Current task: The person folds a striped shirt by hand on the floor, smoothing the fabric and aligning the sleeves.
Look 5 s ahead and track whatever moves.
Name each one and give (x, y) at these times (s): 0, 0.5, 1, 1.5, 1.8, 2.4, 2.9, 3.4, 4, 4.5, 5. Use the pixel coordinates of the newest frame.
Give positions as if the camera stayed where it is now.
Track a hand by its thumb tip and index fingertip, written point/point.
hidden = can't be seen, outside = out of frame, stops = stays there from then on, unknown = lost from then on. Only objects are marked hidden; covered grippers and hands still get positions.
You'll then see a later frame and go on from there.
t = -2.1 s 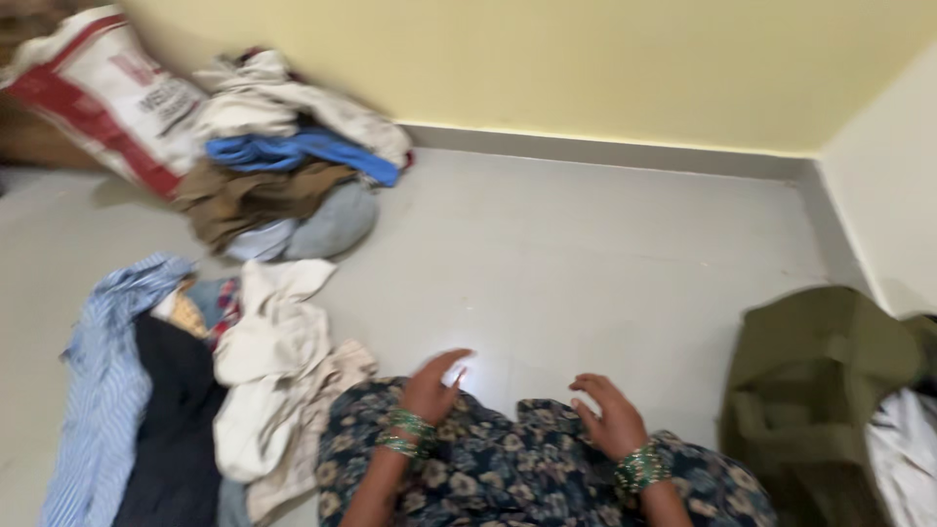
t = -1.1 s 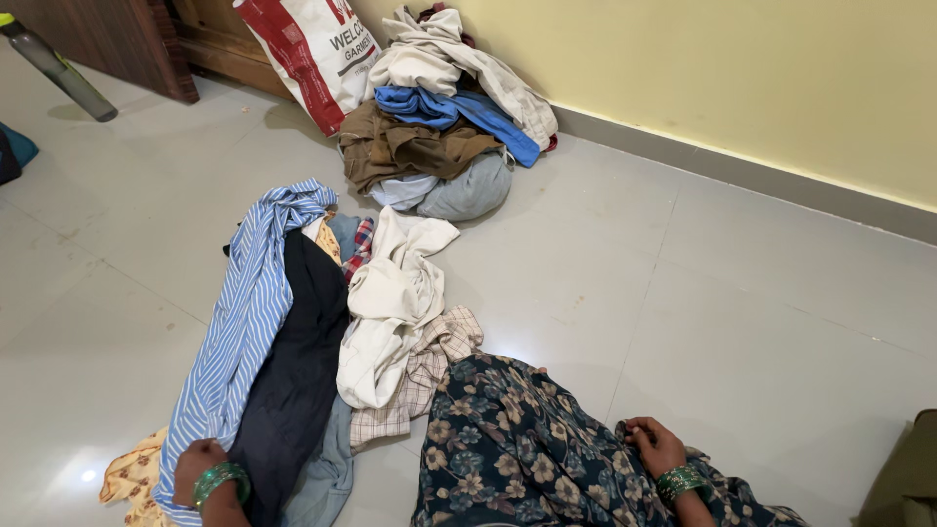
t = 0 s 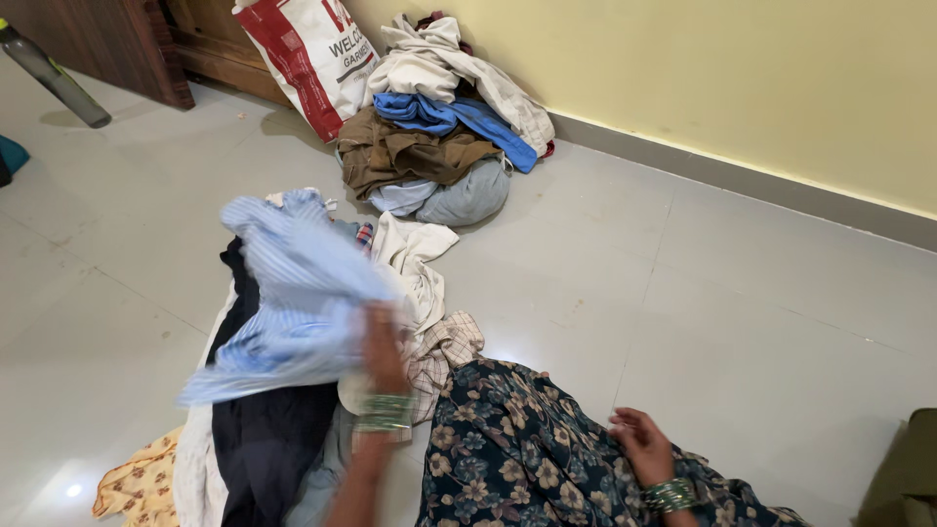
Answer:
blue and white striped shirt: (305, 300) (619, 361) (641, 387) (670, 388) (689, 382) (867, 203) (713, 343) (737, 380) (713, 316) (834, 241) (777, 310)
left hand: (398, 327)/(388, 319) (695, 517)/(702, 467) (626, 485)/(618, 474) outside/(686, 517) (607, 423)/(598, 412) (836, 41)/outside (850, 488)/(873, 471) (745, 383)/(727, 340) (679, 176)/(669, 163) (748, 19)/(737, 8) (654, 235)/(649, 212)
right hand: (617, 423)/(616, 407) (637, 460)/(645, 435) outside/(641, 520) outside/(678, 507) (762, 498)/(757, 487) outside (806, 301)/(787, 267) (762, 364)/(726, 350) (841, 332)/(829, 322) outside outside

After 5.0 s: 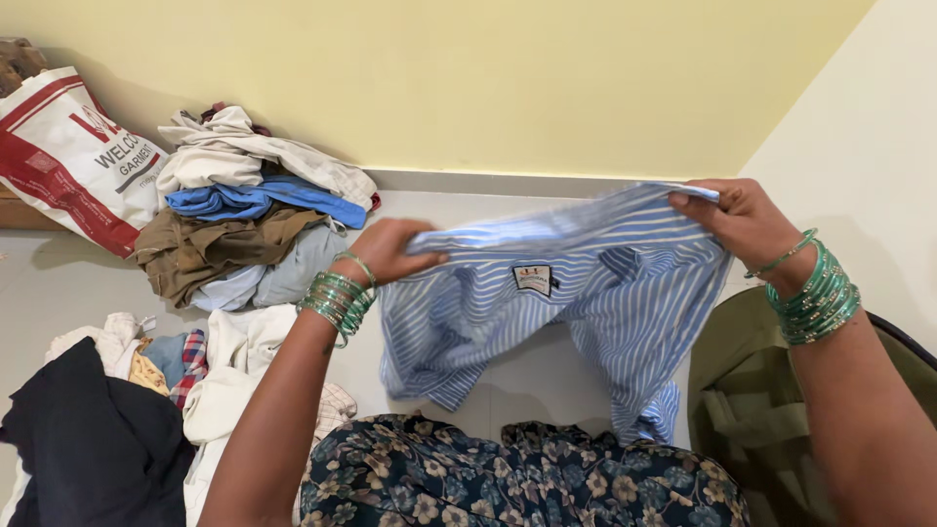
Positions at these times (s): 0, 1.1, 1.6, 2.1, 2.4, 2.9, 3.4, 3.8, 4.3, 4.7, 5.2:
blue and white striped shirt: (556, 293) (586, 340) (532, 268) (535, 278) (504, 312) (508, 316) (507, 318) (505, 320) (503, 317) (500, 324) (505, 326)
left hand: (445, 261)/(440, 241) (535, 359)/(518, 360) (393, 181)/(386, 182) (408, 309)/(407, 295) (430, 356)/(428, 361) (434, 357)/(430, 359) (433, 370)/(442, 365) (454, 391)/(451, 369) (451, 375)/(447, 370) (455, 377)/(452, 375) (463, 386)/(462, 380)
right hand: (683, 206)/(666, 203) (610, 249)/(609, 249) (717, 140)/(717, 152) (712, 319)/(704, 310) (629, 380)/(621, 386) (630, 379)/(632, 394) (634, 385)/(635, 373) (640, 386)/(644, 375) (639, 391)/(627, 389) (613, 393)/(608, 382) (470, 392)/(468, 376)

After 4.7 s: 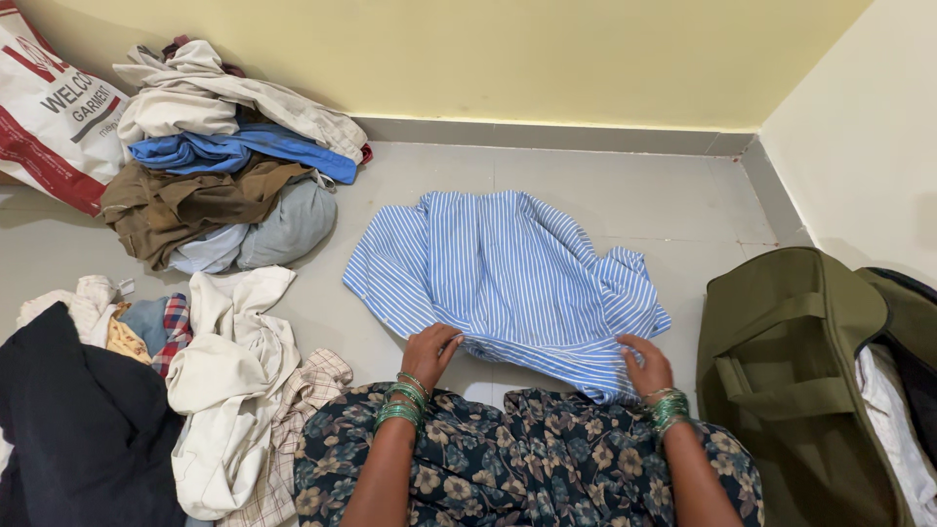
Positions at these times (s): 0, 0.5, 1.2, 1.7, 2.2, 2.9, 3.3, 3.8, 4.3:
left hand: (460, 337)/(457, 335) (469, 346)/(468, 340) (458, 334)/(456, 329) (440, 322)/(437, 317) (434, 317)/(429, 314) (456, 331)/(450, 322) (515, 366)/(509, 360) (523, 371)/(520, 366) (533, 380)/(530, 368)
right hand: (621, 349)/(616, 338) (476, 352)/(473, 335) (585, 370)/(576, 360) (599, 361)/(601, 352) (622, 342)/(620, 351) (627, 344)/(631, 339) (552, 382)/(551, 367) (535, 377)/(542, 370) (541, 376)/(541, 366)

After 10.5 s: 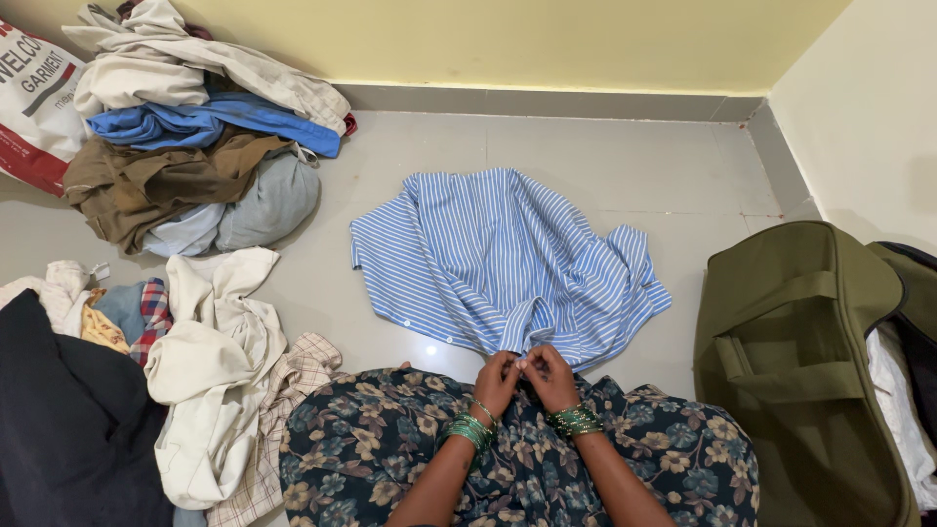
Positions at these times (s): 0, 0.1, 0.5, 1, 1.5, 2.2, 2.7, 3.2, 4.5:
blue and white striped shirt: (507, 265) (507, 265) (507, 268) (509, 270) (513, 277) (520, 295) (567, 277) (495, 241) (491, 250)
left hand: (520, 361)/(517, 363) (522, 361)/(517, 362) (500, 345)/(498, 345) (526, 367)/(514, 351) (519, 369)/(527, 367) (492, 335)/(492, 322) (474, 240)/(473, 211) (436, 263)/(401, 234) (412, 318)/(398, 308)
right hand: (523, 364)/(529, 360) (525, 361)/(530, 358) (520, 377)/(518, 369) (555, 345)/(558, 336) (550, 355)/(546, 352) (602, 360)/(597, 349) (703, 186)/(709, 165) (583, 240)/(599, 194) (594, 319)/(602, 317)

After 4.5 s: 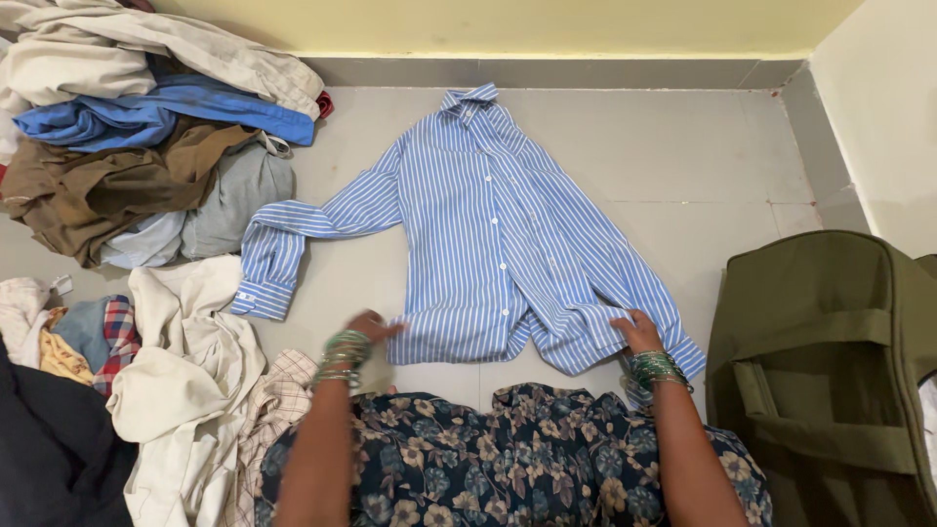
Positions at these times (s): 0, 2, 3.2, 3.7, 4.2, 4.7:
blue and white striped shirt: (490, 242) (474, 251) (474, 249) (483, 256) (491, 261) (491, 261)
left hand: (404, 326)/(389, 312) (540, 369)/(525, 386) (539, 327)/(518, 298) (486, 354)/(476, 345) (457, 313)/(448, 303) (457, 309)/(440, 280)
right hand: (607, 322)/(616, 316) (642, 249)/(641, 235) (547, 359)/(548, 328) (612, 341)/(615, 342) (634, 343)/(637, 333) (583, 238)/(587, 217)

